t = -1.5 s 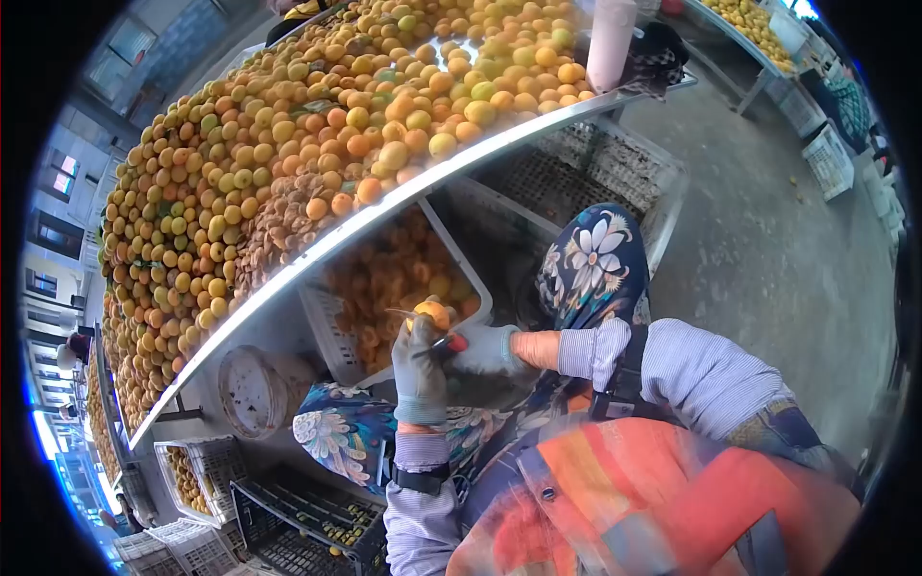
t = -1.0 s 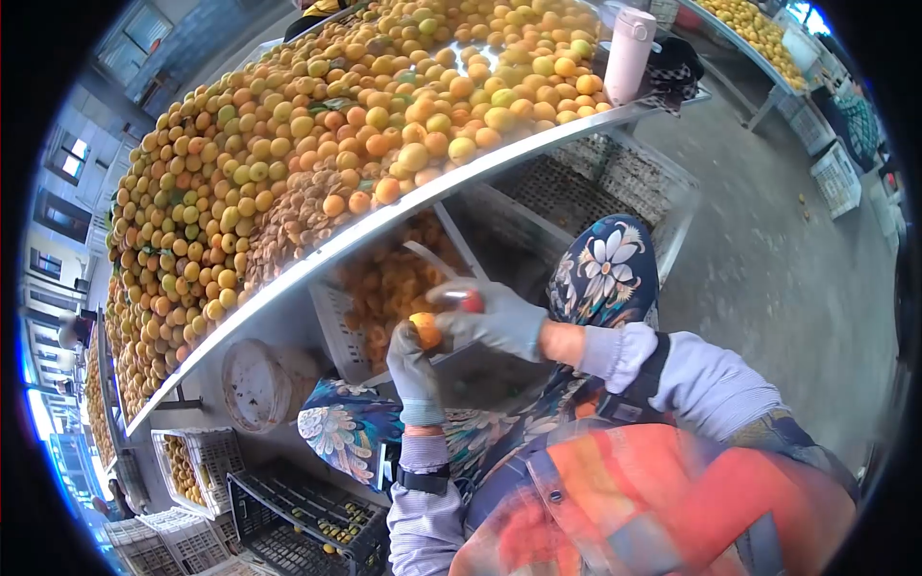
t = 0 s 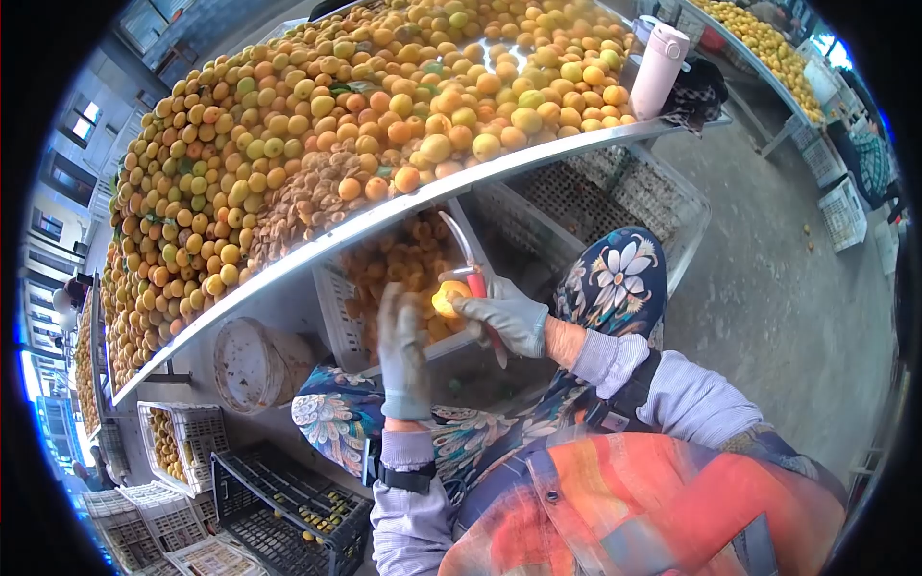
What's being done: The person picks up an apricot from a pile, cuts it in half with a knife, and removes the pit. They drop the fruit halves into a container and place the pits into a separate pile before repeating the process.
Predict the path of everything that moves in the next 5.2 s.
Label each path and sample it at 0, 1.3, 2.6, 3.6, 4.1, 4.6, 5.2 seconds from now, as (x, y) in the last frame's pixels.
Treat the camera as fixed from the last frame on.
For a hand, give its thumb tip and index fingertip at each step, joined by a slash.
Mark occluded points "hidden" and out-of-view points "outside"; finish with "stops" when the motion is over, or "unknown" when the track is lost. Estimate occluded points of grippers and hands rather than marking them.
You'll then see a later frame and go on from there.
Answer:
curved knife with red handle: (473, 271) (524, 228) (553, 68) (576, 104) (569, 101) (514, 124) (507, 248)
orange apricot: (451, 298) (493, 338) (386, 169) hidden hidden hidden hidden
left hand: (418, 315)/(403, 286) (497, 340)/(491, 317) (379, 155)/(388, 157) (420, 107)/(417, 84) (410, 120)/(405, 91) (401, 84)/(385, 58) (474, 251)/(443, 209)
right hand: (454, 300)/(446, 283) (491, 238)/(481, 238) (515, 63)/(504, 64) (549, 100)/(533, 99) (545, 95)/(537, 98) (512, 143)/(481, 131) (494, 275)/(481, 269)

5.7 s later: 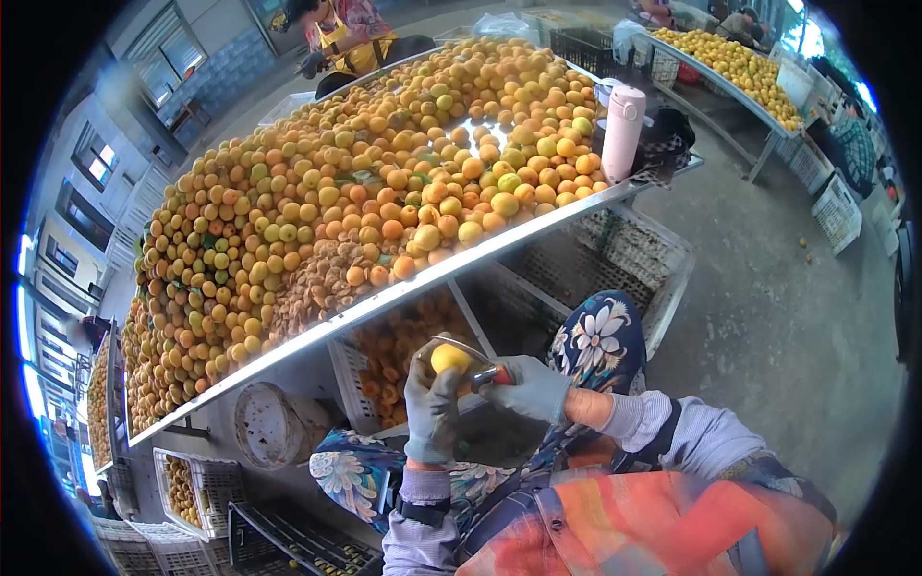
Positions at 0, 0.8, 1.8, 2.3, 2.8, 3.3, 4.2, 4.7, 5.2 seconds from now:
curved knife with red handle: (487, 369) (487, 369) hidden hidden hidden (469, 365) (468, 362) (462, 359) (455, 348)
yellow apricot: (449, 361) (461, 362) (481, 356) (498, 348) (517, 339) (450, 360) (447, 359) (441, 354) (419, 367)
left hand: (462, 364)/(445, 338) (468, 374)/(458, 345) (477, 367)/(482, 358) unknown
right hand: (481, 391)/(480, 392) (490, 392)/(488, 389) (475, 385)/(468, 371) unknown

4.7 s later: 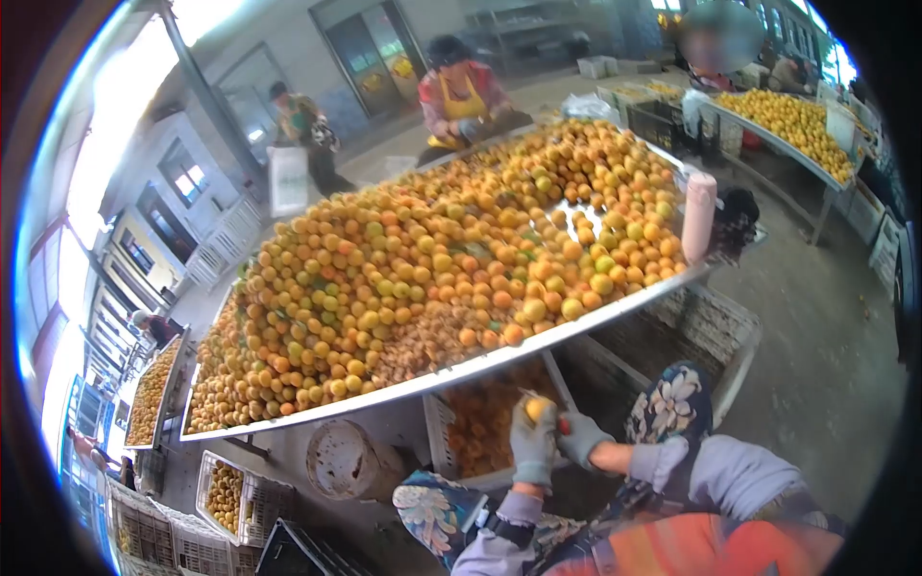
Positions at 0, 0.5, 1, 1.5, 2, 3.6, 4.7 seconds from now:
curved knife with red handle: (556, 416) (551, 406) (546, 394) (531, 409) (540, 380) (639, 343) (628, 322)
yellow apricot: (539, 410) (521, 419) (514, 420) (508, 422) (502, 423) (562, 410) hidden
left hand: (545, 404)/(534, 394) (519, 420)/(518, 406) (556, 421)/(544, 407) (490, 417)/(510, 409) (480, 417)/(511, 405) (580, 425)/(570, 417) (526, 388)/(559, 387)
right hand: (549, 433)/(552, 430) (527, 461)/(527, 452) (532, 405)/(523, 408) (522, 424)/(522, 420) (526, 390)/(529, 384) (615, 336)/(614, 346) (601, 316)/(596, 314)

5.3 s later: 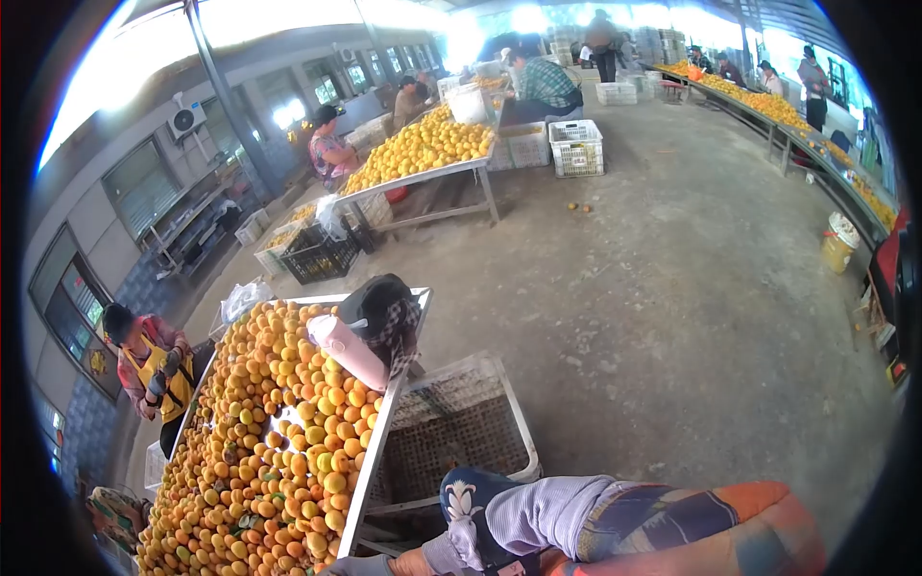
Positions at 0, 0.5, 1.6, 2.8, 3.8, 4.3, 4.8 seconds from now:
curved knife with red handle: (343, 502) (328, 486) (350, 508) outside outside outside outside
small orange apricot: (322, 570) (322, 570) (322, 570) outside outside outside outside
left hand: outside/(396, 569) (327, 575)/(320, 570) outside outside outside outside outside
right hand: outside (309, 501)/(308, 504) (341, 524)/(341, 530) outside outside outside outside

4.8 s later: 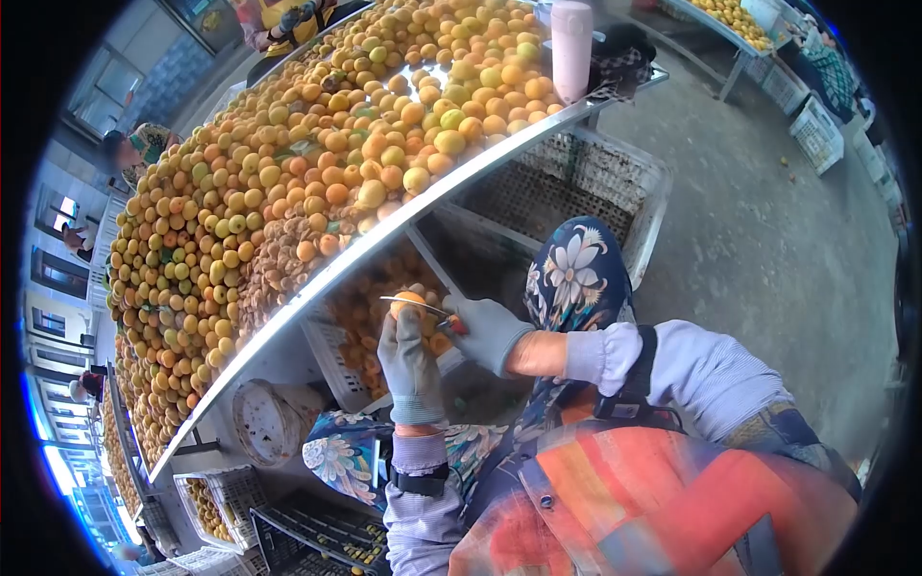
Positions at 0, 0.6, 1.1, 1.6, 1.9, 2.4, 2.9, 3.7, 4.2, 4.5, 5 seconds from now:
curved knife with red handle: (444, 315) (445, 315) (444, 319) (446, 326) (442, 286) (427, 289) (388, 343) (415, 300) (423, 298) (428, 296) (418, 307)
small orange apricot: (408, 307) (413, 308) (419, 310) (418, 317) (423, 323) (411, 323) (404, 328) (395, 336) (407, 338) (411, 336) hidden
left hand: (405, 307)/(417, 292) (419, 305)/(417, 292) (419, 303)/(429, 299) (418, 318)/(419, 302) (434, 328)/(404, 308) (419, 322)/(405, 311) (391, 334)/(413, 328) (412, 340)/(382, 318) (403, 341)/(400, 325) (412, 339)/(402, 323) (399, 335)/(397, 327)
right hand: (446, 326)/(447, 318) (447, 326)/(449, 317) (443, 333)/(447, 326) (440, 346)/(442, 343) (422, 303)/(422, 301) (401, 304)/(406, 320) (382, 358)/(398, 338) (398, 318)/(394, 321) (407, 326)/(407, 328) (413, 318)/(411, 323) (410, 330)/(406, 325)

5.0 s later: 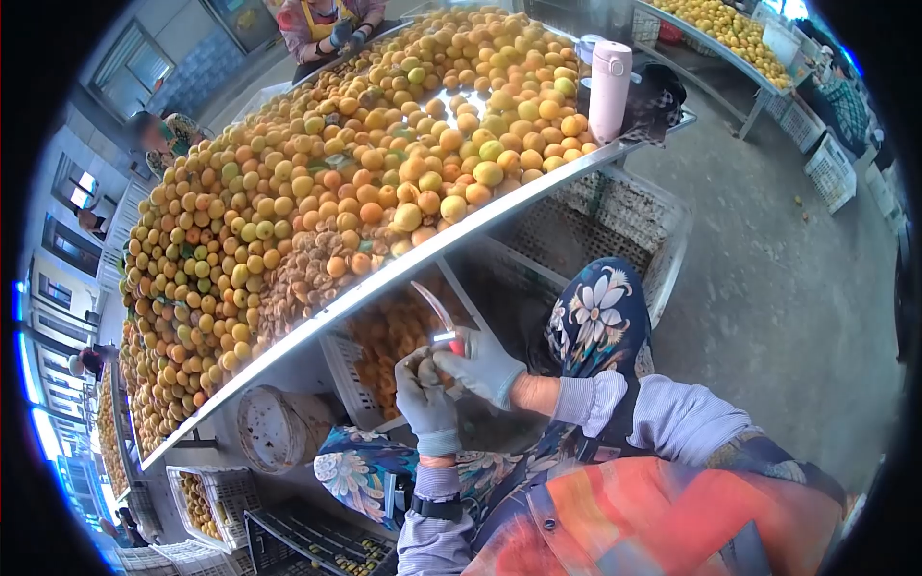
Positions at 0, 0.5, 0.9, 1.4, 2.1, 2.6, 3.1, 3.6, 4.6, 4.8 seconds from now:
curved knife with red handle: (448, 334) (444, 347) (415, 322) (423, 332) (443, 323) (442, 323) (465, 281) (495, 242) (459, 271) (455, 301)
round orange apricot: hidden hidden hidden hidden hidden hidden hidden hidden (419, 252) (423, 289)
left hand: (429, 360)/(427, 352) (423, 354)/(426, 350) (352, 376)/(345, 369) (516, 255)/(497, 208) (336, 259)/(324, 243) (300, 239)/(293, 236) (387, 181)/(378, 160) (392, 178)/(386, 151) (428, 263)/(409, 234) (434, 305)/(414, 268)
right hand: (438, 356)/(434, 351) (438, 368)/(434, 358) (412, 342)/(410, 327) (436, 357)/(428, 345) (438, 342)/(435, 341) (435, 343)/(431, 339) (445, 293)/(438, 294) (477, 245)/(459, 253) (452, 289)/(449, 290) (457, 320)/(456, 317)

